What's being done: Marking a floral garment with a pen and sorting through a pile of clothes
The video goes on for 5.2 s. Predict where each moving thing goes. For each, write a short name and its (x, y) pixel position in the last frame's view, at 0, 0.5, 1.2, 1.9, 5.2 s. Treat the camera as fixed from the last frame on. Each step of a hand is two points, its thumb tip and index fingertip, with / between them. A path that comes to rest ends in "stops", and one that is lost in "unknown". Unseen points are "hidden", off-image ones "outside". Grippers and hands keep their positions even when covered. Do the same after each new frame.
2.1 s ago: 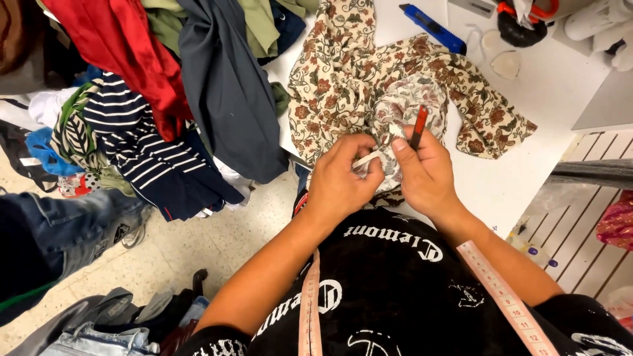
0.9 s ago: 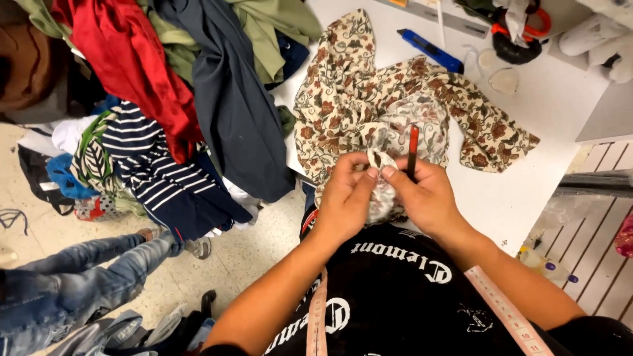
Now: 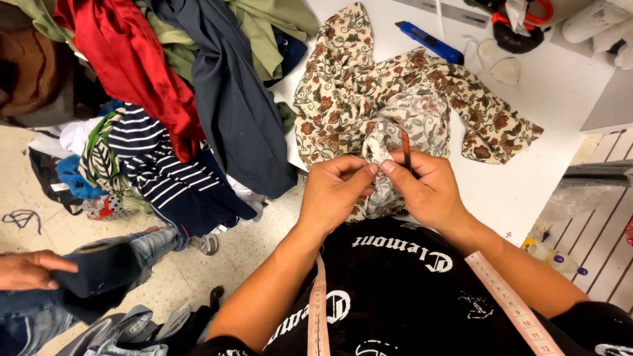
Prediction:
floral garment: (394, 111) (352, 128) (337, 134) (375, 121) hidden
thin blade tool with red end: (407, 151) hidden hidden hidden outside
left hand: (375, 169)/(374, 168) (376, 172)/(373, 180) (369, 179)/(366, 191) (371, 170)/(355, 166) unknown
right hand: (385, 166)/(380, 172) (411, 139)/(409, 130) (416, 154)/(405, 152) (390, 158)/(391, 153) outside

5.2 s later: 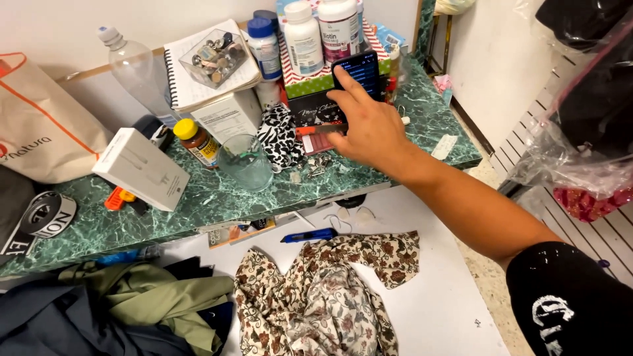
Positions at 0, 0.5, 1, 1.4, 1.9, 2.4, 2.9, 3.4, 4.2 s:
floral garment: hidden hidden (312, 302) (310, 311) (307, 310) (286, 322) (274, 335) (270, 339) (277, 334)
thin blade tool with red end: (320, 129) (359, 255) (366, 322) (379, 351) outside outside outside outside outside
right hand: (335, 135)/(330, 99) (345, 251)/(317, 262) (334, 355)/(339, 346) outside/(328, 354) outside (351, 354)/(357, 345) outside outside outside/(363, 355)

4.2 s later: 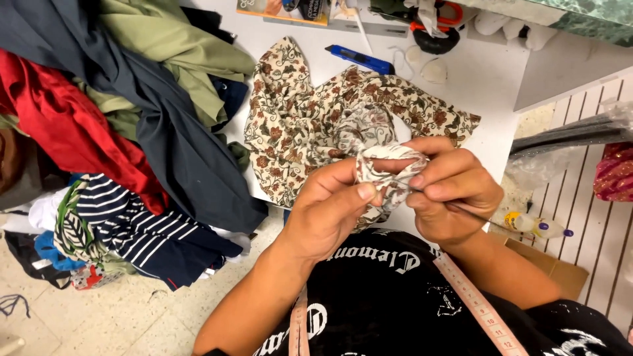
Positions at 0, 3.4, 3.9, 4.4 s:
floral garment: (336, 129) hidden hidden (341, 141)
thin blade tool with red end: (467, 213) outside outside outside
right hand: (417, 196)/(433, 197) outside outside outside

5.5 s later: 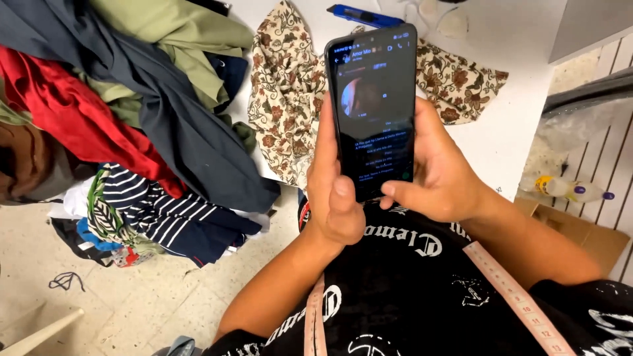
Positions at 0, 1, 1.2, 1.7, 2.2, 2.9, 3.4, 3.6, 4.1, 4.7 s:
black smartphone: (374, 114) (376, 132) stops
left hand: (342, 178)/(325, 101) (359, 198)/(329, 114) (358, 194)/(328, 112) (364, 177)/(331, 111) (358, 194)/(330, 112) (352, 200)/(326, 107) (360, 202)/(328, 108) (360, 194)/(329, 113) (360, 200)/(331, 109) (354, 202)/(326, 111)
right hand: (380, 184)/(387, 104) (380, 197)/(378, 126) (377, 189)/(381, 118) (380, 194)/(380, 121) (382, 192)/(378, 120) (396, 180)/(377, 123) (399, 184)/(376, 120) (398, 178)/(378, 120) (399, 168)/(376, 118) (395, 180)/(376, 117)

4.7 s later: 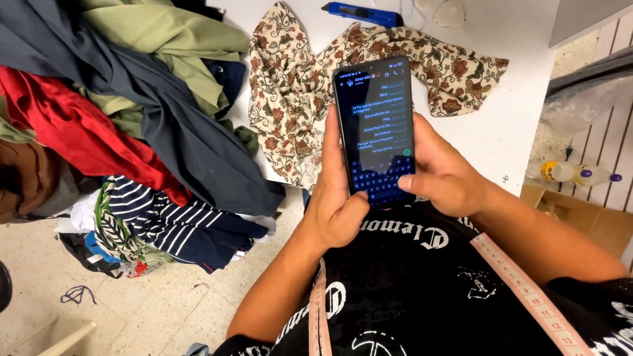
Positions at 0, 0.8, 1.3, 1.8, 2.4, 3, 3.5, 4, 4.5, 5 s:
left hand: (360, 199)/(327, 109) (367, 204)/(329, 106) (365, 198)/(330, 108) (376, 194)/(334, 112) (371, 206)/(336, 109) (368, 200)/(333, 109) (367, 196)/(332, 111) (373, 203)/(335, 109) (372, 194)/(334, 111) (365, 181)/(333, 110)
right hand: (400, 174)/(377, 112) (397, 181)/(378, 118) (406, 176)/(378, 113) (405, 175)/(379, 111) (410, 185)/(383, 111) (405, 178)/(380, 113) (382, 200)/(378, 117) (393, 193)/(375, 116) (409, 179)/(378, 118) (387, 192)/(380, 122)

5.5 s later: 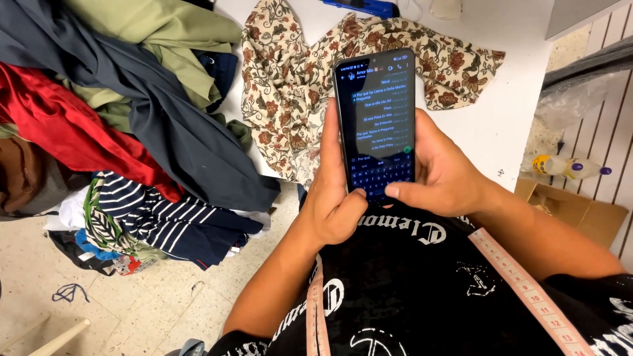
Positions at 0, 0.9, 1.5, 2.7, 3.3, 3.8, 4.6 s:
left hand: (364, 192)/(330, 103) (363, 188)/(327, 109) (364, 197)/(328, 108) (368, 189)/(329, 108) (366, 180)/(331, 105) (373, 182)/(332, 104) (374, 192)/(335, 103)
right hand: (387, 192)/(377, 120) (402, 166)/(377, 115) (386, 168)/(375, 114) (404, 184)/(379, 118) (396, 165)/(381, 110) (388, 190)/(377, 112) (392, 189)/(379, 115)

